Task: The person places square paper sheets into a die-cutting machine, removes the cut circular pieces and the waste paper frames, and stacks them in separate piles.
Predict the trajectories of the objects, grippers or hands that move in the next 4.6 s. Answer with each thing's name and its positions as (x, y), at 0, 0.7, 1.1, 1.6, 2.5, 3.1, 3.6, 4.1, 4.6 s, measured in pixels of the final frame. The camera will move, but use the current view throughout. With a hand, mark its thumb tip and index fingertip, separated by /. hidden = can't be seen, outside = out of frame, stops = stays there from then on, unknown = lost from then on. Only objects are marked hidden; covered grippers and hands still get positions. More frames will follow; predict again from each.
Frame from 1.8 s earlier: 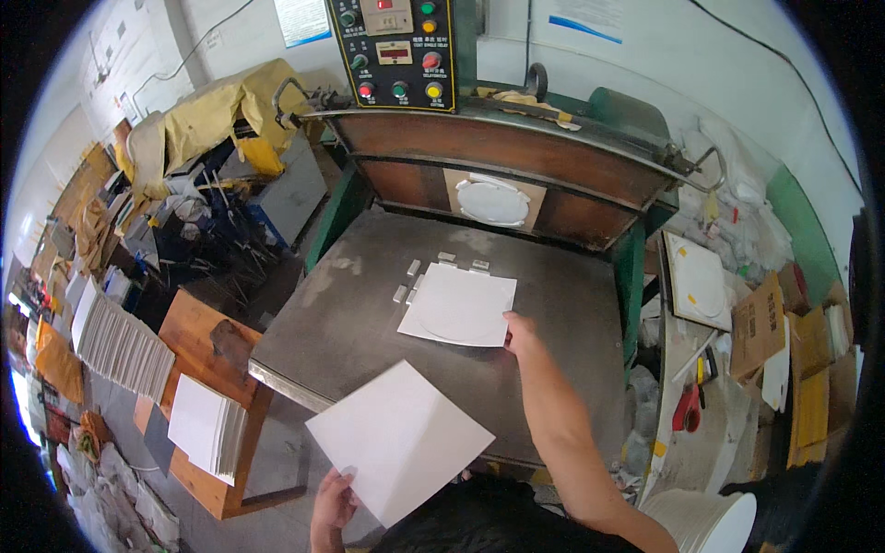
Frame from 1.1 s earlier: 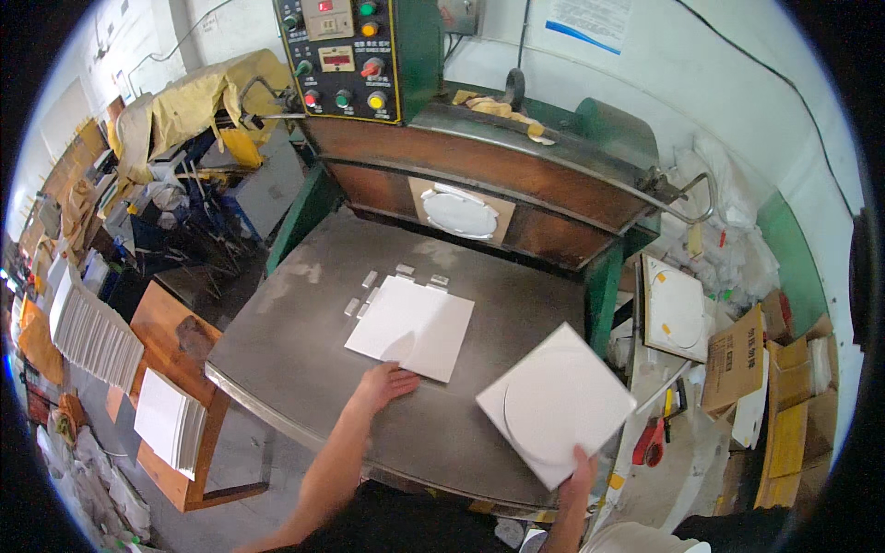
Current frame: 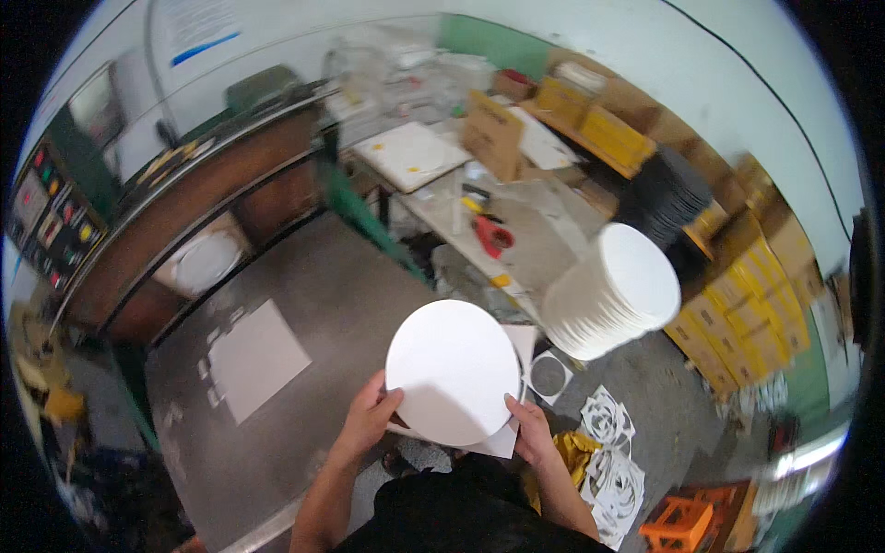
white paper sheet: (452, 372) (645, 263) (636, 274) (639, 267) stops
white paper sheet: (259, 359) (259, 359) (259, 359) (259, 359) (259, 359) (259, 359) (259, 359) (264, 298) (438, 307)
white paper sheet: hidden hidden hidden hidden outside outside outside (279, 394) (259, 353)
white paper frame with round hole: (509, 415) (676, 482) hidden hidden hidden hidden hidden hidden hidden
left hand: (401, 389)/(403, 371) (624, 266)/(618, 257) (631, 266)/(619, 271) (369, 472)/(375, 465) outside outside outside (300, 421)/(300, 410) (268, 422)/(271, 422)
right hand: (515, 402)/(504, 398) (645, 480)/(649, 483) (548, 474)/(543, 476) (538, 413)/(537, 416) (460, 434)/(465, 433) (430, 474)/(426, 468) (292, 324)/(300, 326) (320, 282)/(310, 283) (500, 314)/(488, 299)

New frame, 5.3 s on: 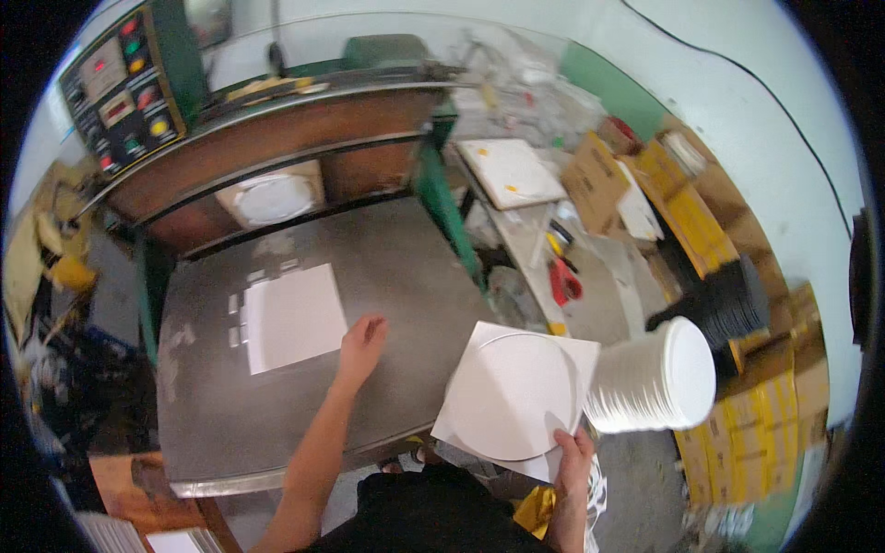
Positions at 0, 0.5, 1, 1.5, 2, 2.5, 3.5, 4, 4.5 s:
white paper sheet: (514, 397) (576, 392) (699, 377) stops
white paper sheet: (295, 317) (295, 317) (295, 317) (295, 317) (295, 317) (295, 317) (295, 317) (290, 296) (466, 310)
white paper sheet: hidden hidden hidden hidden outside outside (249, 534) (315, 408) (297, 317)
white paper frame with round hole: hidden (566, 458) outside hidden hidden hidden hidden hidden hidden
left hand: (387, 328)/(382, 321) (525, 387)/(522, 372) (675, 362)/(668, 362) (596, 372)/(584, 380) outside outside outside (322, 452)/(324, 438) (308, 357)/(307, 354)
right hand: (560, 435)/(559, 422) (593, 484)/(587, 481) outside (517, 487)/(519, 486) (510, 448)/(509, 450) (447, 446)/(450, 444) (351, 295)/(355, 296) (343, 282)/(337, 282) (521, 337)/(516, 328)

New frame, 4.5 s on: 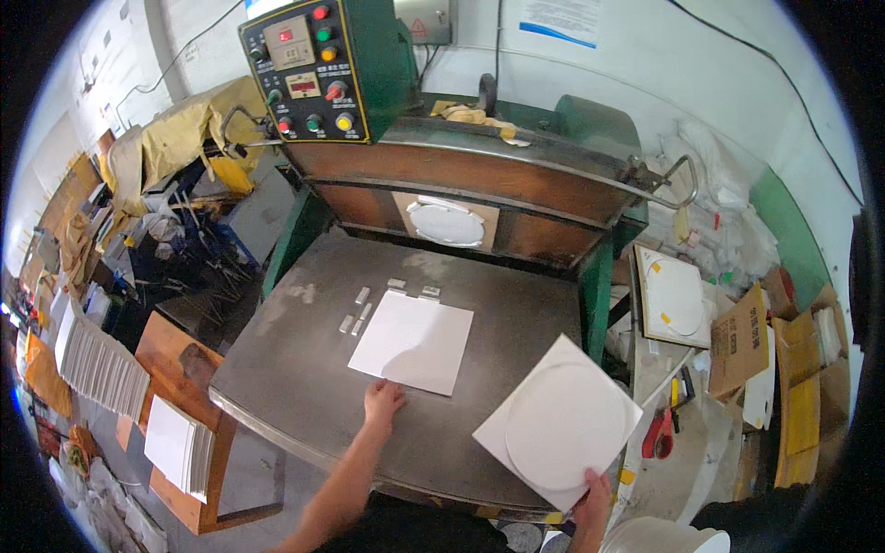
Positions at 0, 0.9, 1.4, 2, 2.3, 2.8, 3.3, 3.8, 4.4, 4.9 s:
white paper sheet: (559, 423) (505, 490) outside outside outside stops
white paper sheet: (412, 341) (409, 337) (409, 337) (409, 337) (409, 337) (409, 337) (409, 337) (409, 337) (409, 337) (431, 317)
white paper sheet: hidden hidden hidden hidden hidden (170, 447) (179, 442) (178, 480) (306, 461) (382, 399)
white paper frame with round hole: hidden (515, 544) outside outside hidden hidden hidden hidden hidden hidden
left hand: (400, 380)/(402, 376) (458, 455)/(472, 451) (654, 535)/(668, 521) outside outside/(660, 543) (222, 487)/(223, 487) (189, 485)/(189, 487) (184, 508)/(187, 501) (271, 482)/(277, 467) (370, 435)/(379, 428)
right hand: (589, 470)/(591, 459) (525, 541)/(527, 529) outside outside outside (499, 552)/outside (456, 505)/(458, 505) (467, 532)/(469, 535) (466, 342)/(473, 344) (490, 340)/(485, 334)

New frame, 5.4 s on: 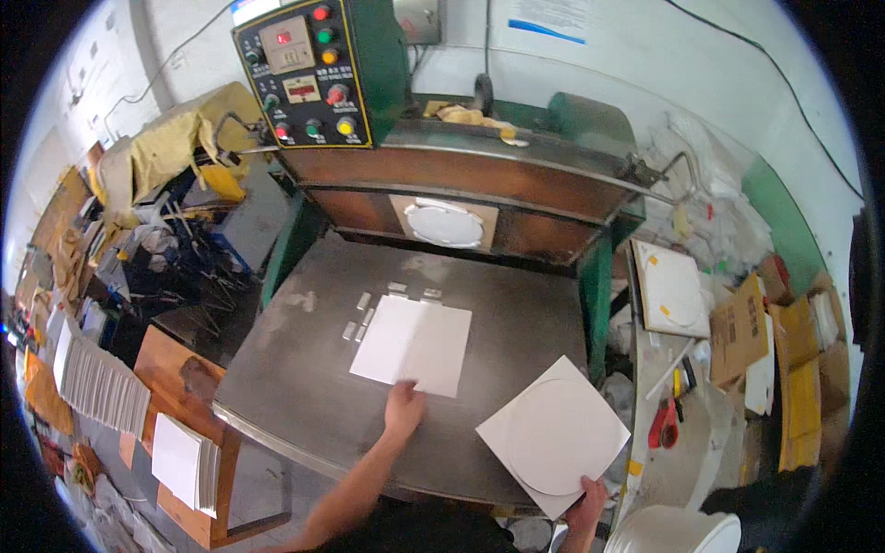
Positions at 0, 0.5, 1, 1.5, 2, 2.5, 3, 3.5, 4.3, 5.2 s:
white paper sheet: (555, 435) (549, 499) (553, 536) (712, 552) outside stops
white paper sheet: (412, 344) (410, 343) (414, 333) (414, 333) (414, 333) (414, 333) (414, 333) (414, 333) (414, 333) (516, 363)
white paper sheet: hidden hidden hidden hidden hidden hidden (177, 470) (183, 462) (235, 470) (407, 347)
left hand: (426, 389)/(418, 379) (475, 370)/(471, 351) (507, 515)/(512, 498) (663, 531)/(681, 510) (698, 547)/(699, 541) (691, 552)/(688, 538) (249, 500)/(248, 496) (206, 506)/(208, 509) (214, 506)/(217, 494) (411, 385)/(417, 378)
right hand: (585, 477)/(586, 461) outside/(572, 543) outside outside outside outside (511, 549)/(511, 550) (499, 516)/(498, 514) (477, 400)/(474, 390) (566, 392)/(560, 381)

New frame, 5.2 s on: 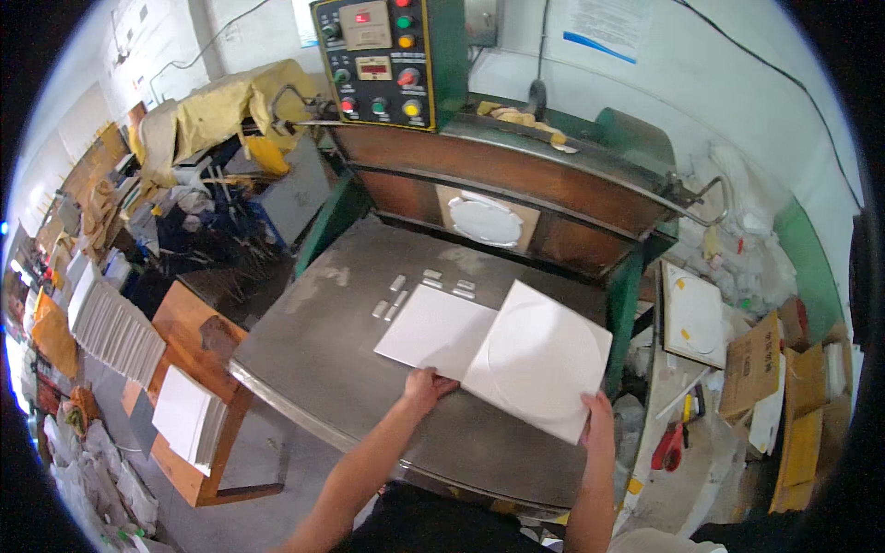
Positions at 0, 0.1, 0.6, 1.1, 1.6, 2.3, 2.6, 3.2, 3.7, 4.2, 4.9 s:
white paper sheet: (539, 359) (548, 386) (549, 476) (521, 512) (619, 537) outside outside stops
white paper sheet: (434, 332) (438, 330) (437, 328) (457, 343) (457, 343) (457, 343) hidden hidden hidden hidden (436, 327)
white paper sheet: hidden hidden hidden hidden hidden hidden hidden (184, 414) (182, 415) (174, 445) (361, 455)
left hand: (432, 370)/(437, 365) (433, 364)/(438, 360) (488, 353)/(486, 330) (484, 438)/(490, 445) (575, 512)/(591, 499) outside outside (225, 469)/(225, 471) (192, 455)/(192, 457) (170, 473)/(170, 466) (330, 480)/(336, 468)
right hand: (580, 397)/(577, 386) (593, 426)/(591, 413) (569, 526)/(579, 511) outside outside outside outside (512, 548)/(511, 549) (480, 511)/(482, 510) (453, 508)/(460, 498) (476, 335)/(476, 337)

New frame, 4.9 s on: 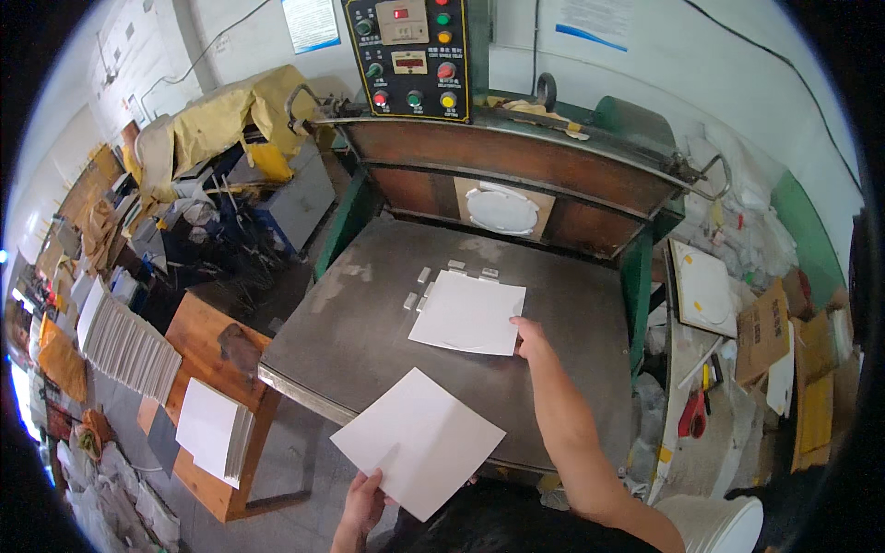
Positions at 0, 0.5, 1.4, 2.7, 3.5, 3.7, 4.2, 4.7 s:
white paper sheet: (469, 314) (577, 324) (598, 457) (721, 544) hidden hidden hidden hidden
white paper sheet: (418, 442) (473, 316) (483, 312) (640, 469) hidden hidden hidden hidden
white paper sheet: hidden hidden hidden hidden (211, 420) (211, 420) (212, 422) (216, 460)
left hand: (382, 473)/(386, 461) (471, 352)/(475, 347) (540, 349)/(537, 334) (731, 533)/(727, 531) (296, 482)/(299, 482) (240, 470)/(238, 475) (231, 467)/(232, 466) (216, 488)/(224, 479)
right hand: (513, 317)/(511, 320) (622, 363)/(617, 352) (606, 513)/(615, 501) outside (551, 534)/(546, 539) (552, 508)/(549, 512) (530, 512)/(528, 516) (509, 520)/(513, 518)

